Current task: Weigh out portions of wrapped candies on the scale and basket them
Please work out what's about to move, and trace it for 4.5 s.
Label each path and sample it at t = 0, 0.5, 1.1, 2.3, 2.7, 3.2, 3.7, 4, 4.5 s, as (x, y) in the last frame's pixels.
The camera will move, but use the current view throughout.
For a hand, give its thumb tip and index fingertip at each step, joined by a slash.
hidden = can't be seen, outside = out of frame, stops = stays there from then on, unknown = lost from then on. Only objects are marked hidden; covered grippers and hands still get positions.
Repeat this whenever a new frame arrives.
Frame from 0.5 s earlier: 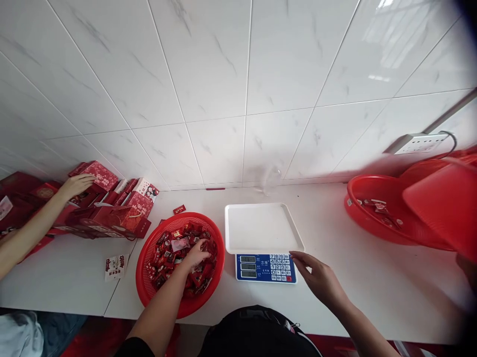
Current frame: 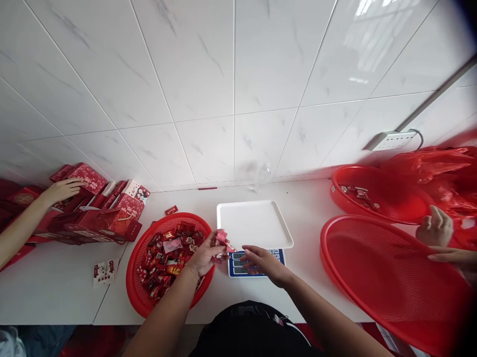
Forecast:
red candy packet with white picture: (223, 240) (256, 229) (258, 224) stops
large red snack packet: (221, 248) (234, 251) (240, 264) (239, 245) (245, 233) stops
left hand: (226, 248)/(225, 232) (237, 243)/(238, 244) (230, 269)/(228, 272) (231, 250)/(225, 236) (204, 256)/(201, 244) (192, 233)/(184, 223) (196, 259)/(194, 256) (175, 253)/(176, 246) (167, 246)/(169, 241)
right hand: (245, 251)/(242, 248) (258, 239)/(258, 233) (243, 256)/(248, 262) (243, 249)/(241, 242) (255, 240)/(254, 228) (260, 246)/(258, 236) (266, 256)/(262, 248) (265, 258)/(260, 250) (268, 265)/(263, 257)

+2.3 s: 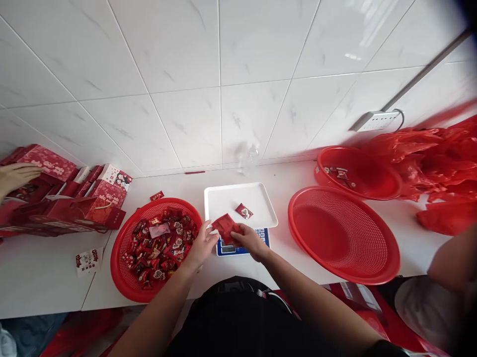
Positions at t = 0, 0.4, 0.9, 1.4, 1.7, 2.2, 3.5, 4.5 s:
large red snack packet: (225, 227) (232, 215) stops
pink wrapped candy: (159, 230) (159, 230) (159, 230) (159, 230) (162, 228) (156, 226) (238, 198) (238, 197)
left hand: (217, 233)/(211, 220) (191, 240)/(188, 228) (178, 218)/(170, 209) (183, 243)/(181, 240) (162, 238)/(163, 231) (152, 232)/(155, 227) (168, 224)/(165, 217) (181, 233)/(177, 221)
right hand: (229, 231)/(228, 224) (242, 221)/(241, 209) (246, 226)/(245, 217) (251, 235)/(248, 229) (250, 238)/(246, 231) (253, 243)/(248, 236) (238, 216)/(237, 207) (245, 238)/(242, 225)

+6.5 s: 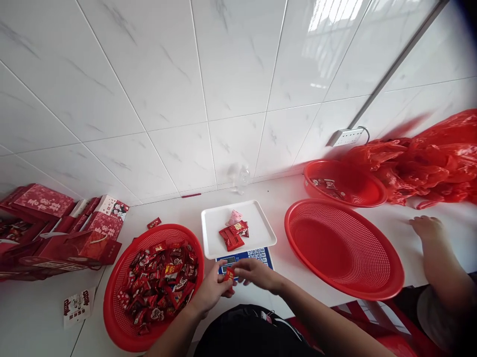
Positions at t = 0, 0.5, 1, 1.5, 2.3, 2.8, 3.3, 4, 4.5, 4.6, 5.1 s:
large red snack packet: (231, 237) (231, 237) (231, 237) (231, 237) (231, 237) (235, 233) (238, 231) (257, 240) (257, 240) (255, 241) (297, 223)
small orange-red candy: (230, 273) (254, 241) (253, 212) stops
red and gold wrapped candy: (238, 227) (238, 227) (238, 227) (238, 227) (238, 227) (238, 227) (248, 219) (261, 209) (313, 250) (315, 258) (315, 258)
left hand: (236, 279)/(230, 263) (224, 272)/(222, 262) (180, 276)/(177, 266) (193, 261)/(189, 251) (185, 265)/(179, 275) (191, 268)/(182, 278) (195, 266)/(187, 276) (199, 269)/(191, 278) (203, 264)/(196, 272) (204, 263)/(197, 271) (202, 266)/(195, 274)
right hand: (235, 269)/(232, 271) (251, 247)/(253, 241) (251, 281)/(248, 276) (250, 282)/(247, 275) (248, 240)/(244, 237) (242, 240)/(235, 235) (228, 230)/(229, 218) (259, 208)/(255, 207) (277, 236)/(277, 223) (261, 243)/(256, 230) (294, 225)/(291, 219)

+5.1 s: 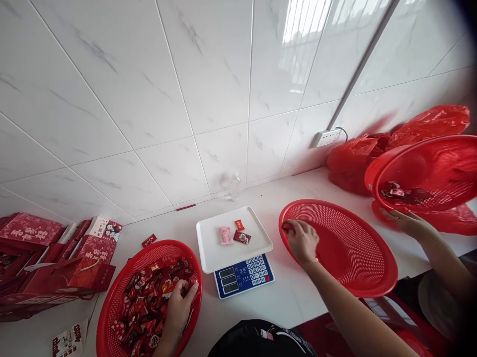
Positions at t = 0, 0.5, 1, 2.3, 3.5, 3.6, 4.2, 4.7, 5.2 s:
large red snack packet: (288, 228) (322, 195) stops
pink wrapped candy: (225, 235) (223, 233) (221, 237) hidden (290, 187) stops
red candy with flared ends: hidden hidden (185, 292) (227, 236) stops
small red wrapped candy: hidden hidden hidden hidden (170, 271) (172, 263) (227, 247) stops
left hand: (198, 284)/(192, 293) (194, 286)/(188, 297) (195, 288)/(188, 301) (181, 297)/(180, 299) (178, 271)/(175, 269) (182, 263)/(178, 261) (227, 236)/(221, 227) (220, 235)/(218, 229) (243, 288)/(238, 257)
right hand: (287, 230)/(284, 223) (222, 238)/(229, 224) (223, 239)/(220, 232) (264, 245)/(264, 234) (250, 266)/(245, 258) (249, 266)/(244, 259) (266, 271)/(260, 262) (263, 270)/(257, 261) (235, 277)/(229, 272)

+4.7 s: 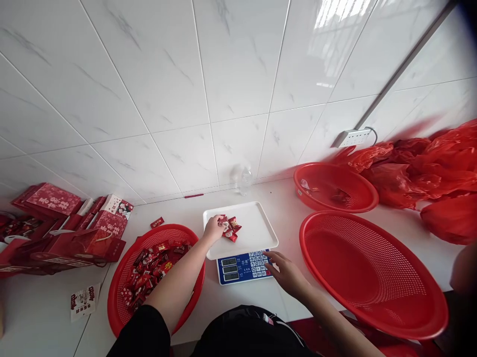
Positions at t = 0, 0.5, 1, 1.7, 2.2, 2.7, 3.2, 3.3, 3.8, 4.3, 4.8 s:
small red candy with white label: hidden hidden hidden hidden hidden hidden (216, 257) (227, 256) (248, 237) stops
dark red rectangular candy: hidden hidden hidden hidden hidden (175, 265) (205, 255) (218, 256) (222, 243) (227, 239) (228, 238)
red plastic mesh basket: (370, 272) (370, 272) (370, 272) (370, 272) (370, 272) (370, 272) (370, 272) (370, 272) (370, 272) (370, 272) (354, 265)
left hand: (227, 224)/(225, 219) (245, 276)/(244, 247) (163, 271)/(147, 262) (178, 272)/(168, 260) (181, 268)/(177, 261) (185, 263)/(183, 259) (208, 260)/(209, 255) (223, 261)/(223, 256) (225, 246)/(217, 235) (231, 238)/(225, 223) (217, 256)/(209, 237)
right hand: (267, 263)/(261, 254) (239, 265)/(233, 260) (202, 294)/(201, 263) (215, 288)/(212, 277) (216, 288)/(213, 281) (217, 288)/(215, 281) (220, 265)/(217, 260) (224, 258)/(222, 255) (244, 252)/(244, 243) (298, 261)/(297, 250) (289, 248)/(292, 235)

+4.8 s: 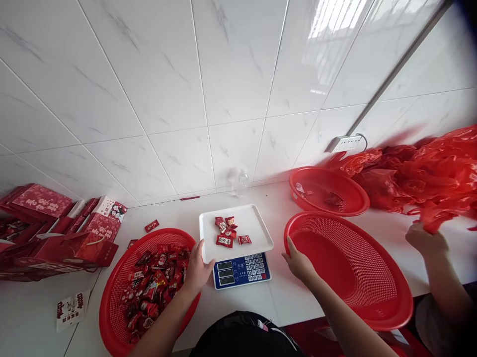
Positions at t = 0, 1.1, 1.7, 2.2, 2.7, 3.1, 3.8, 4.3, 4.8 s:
red and white wrapped candies: (221, 224) (221, 224) (221, 224) (221, 224) (224, 234) (275, 233) (293, 244) stops
small red candy with white label: (244, 239) hidden (294, 227) (328, 264) stops
dark red rectangular candy: (224, 241) (224, 235) (291, 229) (312, 265) stops
red plastic mesh basket: (347, 268) (333, 263) stops
left hand: (212, 259)/(205, 240) (190, 311)/(191, 277) (200, 295)/(192, 274) (179, 295)/(179, 282) (175, 299)/(172, 284) (187, 287)/(175, 266) (161, 263)/(162, 264) (183, 280)/(175, 265) (165, 264)/(165, 260)
right hand: (284, 251)/(287, 238) (231, 237)/(224, 233) (297, 231)/(294, 226) (225, 231)/(223, 220) (225, 235)/(222, 236) (278, 235)/(274, 232) (263, 249)/(261, 240) (262, 255)/(258, 247) (256, 258)/(252, 251)

